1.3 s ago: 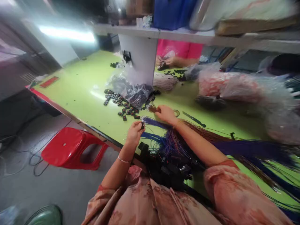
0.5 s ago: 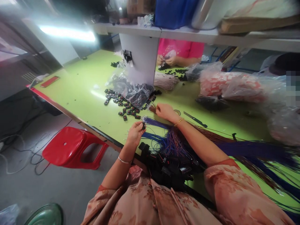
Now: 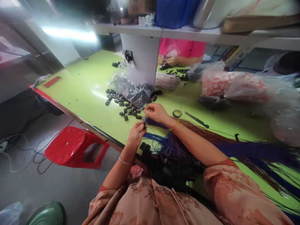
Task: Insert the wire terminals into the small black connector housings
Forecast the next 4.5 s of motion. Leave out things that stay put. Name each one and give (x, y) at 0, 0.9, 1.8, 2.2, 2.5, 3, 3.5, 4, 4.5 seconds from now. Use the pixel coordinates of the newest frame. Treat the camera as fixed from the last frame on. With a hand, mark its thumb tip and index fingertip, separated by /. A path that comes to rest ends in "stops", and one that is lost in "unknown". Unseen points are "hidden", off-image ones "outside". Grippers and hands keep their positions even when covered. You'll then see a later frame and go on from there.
small black connector housing: hidden hidden hidden hidden hidden (126, 117) (127, 118) (136, 125) (137, 126)
brown wire with metal terminal: (145, 111) (149, 124) (147, 125) (150, 127) hidden hidden hidden hidden hidden
left hand: (144, 124)/(142, 123) (145, 124)/(143, 122) (145, 124)/(143, 124) (149, 128)/(147, 126) (208, 189)/(209, 176) (128, 118)/(125, 116) (130, 120)/(128, 115) (136, 125)/(136, 121) (137, 126)/(136, 122)
right hand: (146, 112)/(146, 114) (149, 124)/(152, 127) (149, 125)/(150, 128) (150, 121)/(152, 125) (146, 130)/(148, 131) (146, 133)/(147, 133) (144, 129)/(144, 131) (143, 127)/(145, 130) (144, 127)/(147, 131)

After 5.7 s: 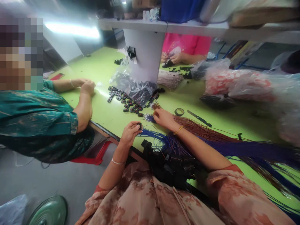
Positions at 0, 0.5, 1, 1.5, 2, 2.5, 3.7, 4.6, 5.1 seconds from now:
small black connector housing: (140, 126) (142, 125) (144, 123) (144, 123) (146, 124) (147, 125) (147, 124) (149, 125) (154, 126)
left hand: (141, 126)/(139, 123) (142, 124)/(141, 121) (143, 122)/(142, 119) (143, 123)/(143, 119) (147, 122)/(144, 122) (148, 123)/(146, 122) (147, 123)/(146, 121) (148, 124)/(147, 122) (156, 128)/(157, 125)
right hand: (154, 117)/(154, 117) (157, 116)/(157, 116) (148, 121)/(152, 124) (148, 123)/(153, 126) (149, 124)/(150, 126) (150, 123)/(151, 126) (152, 124)/(152, 124) (152, 125)/(152, 125) (155, 118)/(155, 121)

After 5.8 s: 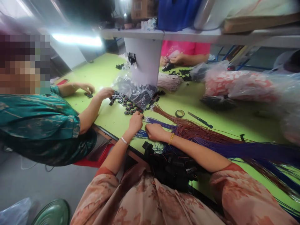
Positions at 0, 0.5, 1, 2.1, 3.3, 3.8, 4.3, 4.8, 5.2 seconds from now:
small black connector housing: hidden (131, 114) (131, 121) (143, 128) (145, 124) (147, 124) stops
left hand: (142, 118)/(144, 118) (131, 116)/(130, 111) (131, 122)/(130, 116) (143, 127)/(141, 124) (145, 124)/(143, 121) (146, 125)/(145, 121) stops
right hand: (148, 131)/(148, 132) (148, 131)/(148, 132) (145, 126)/(145, 128) (146, 129)/(146, 129) (151, 120)/(152, 122) (150, 125)/(154, 128) (151, 124)/(154, 128) (156, 117)/(156, 120) (164, 111)/(164, 112)

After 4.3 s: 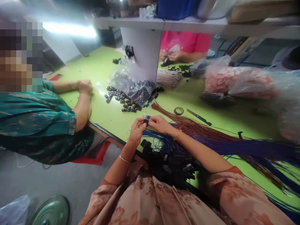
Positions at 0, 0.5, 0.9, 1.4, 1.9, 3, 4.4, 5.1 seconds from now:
left hand: (147, 123)/(144, 120) (147, 123)/(145, 120) (146, 123)/(144, 120) (146, 123)/(144, 120) (146, 122)/(144, 119) (173, 146)/(179, 142) (137, 123)/(135, 118) (139, 120)/(139, 116)
right hand: (149, 122)/(152, 126) (154, 114)/(154, 117) (163, 108)/(163, 110) (150, 109)/(150, 111) (151, 121)/(154, 124) (151, 119)/(152, 122) (143, 121)/(144, 123) (145, 122)/(147, 125)

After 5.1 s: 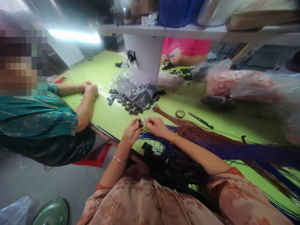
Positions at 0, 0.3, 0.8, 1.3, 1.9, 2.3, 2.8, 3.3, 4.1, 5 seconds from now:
small black connector housing: (140, 124) (141, 124) (142, 127) (141, 128) (142, 125) (143, 125) (144, 125) stops
blue wire with metal terminal: (144, 122) (144, 123) (144, 127) (145, 130) hidden hidden hidden hidden hidden hidden
left hand: (140, 122)/(140, 119) (141, 122)/(140, 121) (143, 123)/(140, 123) (142, 125)/(140, 125) (143, 123)/(141, 122) (143, 122)/(143, 121) (145, 123)/(143, 122) stops
right hand: (146, 125)/(149, 128) (146, 126)/(149, 129) (145, 128)/(145, 129) (150, 122)/(151, 124) (151, 119)/(151, 121) (149, 126)/(152, 127) (149, 126)/(152, 128) (149, 127)/(150, 129) (161, 110)/(161, 112) (150, 125)/(152, 127)

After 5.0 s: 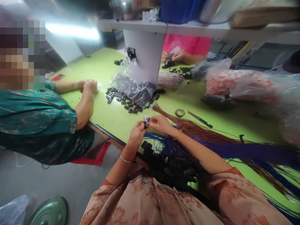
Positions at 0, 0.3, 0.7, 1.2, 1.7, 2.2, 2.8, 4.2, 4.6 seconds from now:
small black connector housing: hidden hidden hidden hidden hidden hidden (136, 124) (140, 128) (142, 124)
left hand: (145, 122)/(144, 122) (146, 123)/(144, 122) (147, 123)/(145, 123) (165, 137)/(166, 134) (135, 113)/(136, 110) (129, 118)/(133, 117) (136, 121)/(135, 120) (142, 124)/(140, 124) (143, 122)/(142, 120)
right hand: (149, 123)/(152, 126) (149, 124)/(152, 126) (149, 126)/(150, 127) (150, 122)/(152, 125) (145, 130)/(146, 131) (145, 126)/(144, 127) (144, 126)/(146, 129) (153, 120)/(154, 120) (155, 117)/(155, 118)

